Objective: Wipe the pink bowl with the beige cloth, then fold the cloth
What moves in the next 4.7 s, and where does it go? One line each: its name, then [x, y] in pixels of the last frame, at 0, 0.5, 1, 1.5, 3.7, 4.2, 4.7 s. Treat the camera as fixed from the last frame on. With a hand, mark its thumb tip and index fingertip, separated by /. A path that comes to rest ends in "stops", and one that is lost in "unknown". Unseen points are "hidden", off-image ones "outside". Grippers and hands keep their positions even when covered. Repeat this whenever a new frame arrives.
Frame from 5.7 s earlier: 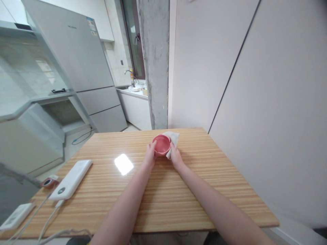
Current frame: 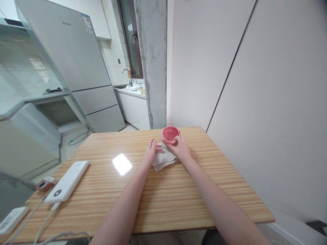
pink bowl: [171, 135] [201, 135] [199, 136] stops
beige cloth: [164, 157] [162, 152] [161, 152] [161, 152] [160, 149] stops
left hand: [156, 141]/[158, 140] [167, 162]/[168, 158] [166, 154]/[165, 156] [162, 144]/[163, 144] [140, 150]/[140, 149] [145, 153]/[141, 154] [147, 147]/[140, 143]
right hand: [168, 144]/[173, 143] [194, 139]/[199, 138] [194, 138]/[202, 136] [163, 148]/[162, 142] [181, 146]/[179, 145] [171, 148]/[173, 141] [170, 149]/[173, 142]

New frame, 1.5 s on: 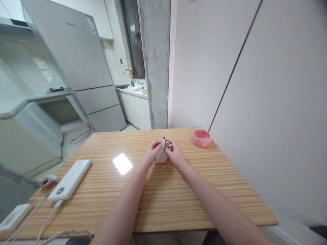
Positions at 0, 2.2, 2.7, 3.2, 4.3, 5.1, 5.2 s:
beige cloth: [162, 152] [161, 149] [160, 149] [161, 149] [158, 151] [182, 160] [191, 161]
left hand: [164, 144]/[164, 144] [141, 150]/[142, 149] [146, 153]/[142, 154] [148, 147]/[141, 143] [167, 157]/[172, 154] [159, 144]/[159, 150] [159, 145]/[160, 151]
right hand: [164, 148]/[163, 142] [182, 147]/[180, 145] [172, 149]/[174, 142] [172, 149]/[174, 142] [172, 147]/[166, 143] [175, 155]/[183, 158] [185, 156]/[192, 160]

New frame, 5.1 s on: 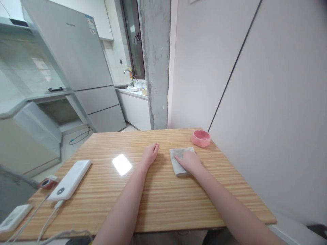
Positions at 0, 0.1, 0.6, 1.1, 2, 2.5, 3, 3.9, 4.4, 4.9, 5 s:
pink bowl: [201, 139] [201, 139] [201, 139] [201, 139] [200, 137] [162, 142] [120, 142] [115, 147] stops
beige cloth: [182, 161] [192, 161] [216, 163] [216, 163] [216, 163] [216, 163] [216, 163] [180, 158] [165, 155] [108, 173] [108, 173]
left hand: [159, 145]/[159, 151] [160, 145]/[160, 152] [161, 151]/[162, 152] [163, 154]/[166, 151] [163, 153]/[163, 155] [163, 152]/[163, 149] [129, 144]/[125, 142] [153, 145]/[155, 141] [155, 152]/[154, 142] [97, 165]/[95, 159] [103, 161]/[101, 156]
right hand: [175, 156]/[183, 158] [185, 156]/[192, 160] [195, 153]/[195, 157] [164, 150]/[160, 151] [194, 140]/[193, 141] [163, 151]/[161, 150] [168, 148]/[167, 145] unknown

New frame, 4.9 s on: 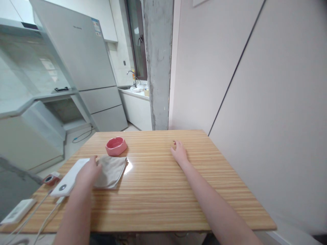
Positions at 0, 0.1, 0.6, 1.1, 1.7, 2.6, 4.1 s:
pink bowl: [117, 146] [117, 146] [117, 146] [117, 146] [117, 146] [117, 146] [165, 150]
left hand: [98, 164]/[97, 158] [104, 160]/[102, 155] [168, 146]/[171, 145] [168, 148]/[172, 148] [168, 148]/[172, 148] [168, 149]/[172, 148] [168, 159]/[168, 156]
right hand: [173, 147]/[172, 141] [173, 148]/[172, 142] [173, 145]/[170, 142] [169, 147]/[165, 148] [169, 147]/[165, 148] [169, 147]/[165, 148] [172, 142]/[167, 139]

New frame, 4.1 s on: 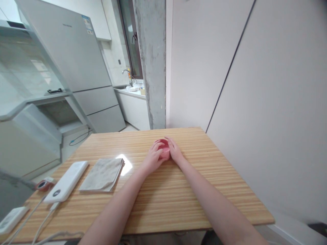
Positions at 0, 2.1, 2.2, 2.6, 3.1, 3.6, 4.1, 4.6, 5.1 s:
pink bowl: [162, 148] [159, 153] [159, 153] [157, 151] [159, 147] [153, 142] stops
beige cloth: [102, 175] [162, 141] [168, 141] [160, 145] [160, 145] [161, 145] stops
left hand: [165, 158]/[166, 154] [155, 141]/[146, 133] [153, 141]/[146, 134] [156, 147]/[151, 141] [156, 145]/[151, 139] [152, 141]/[149, 140] [153, 141]/[147, 139] stops

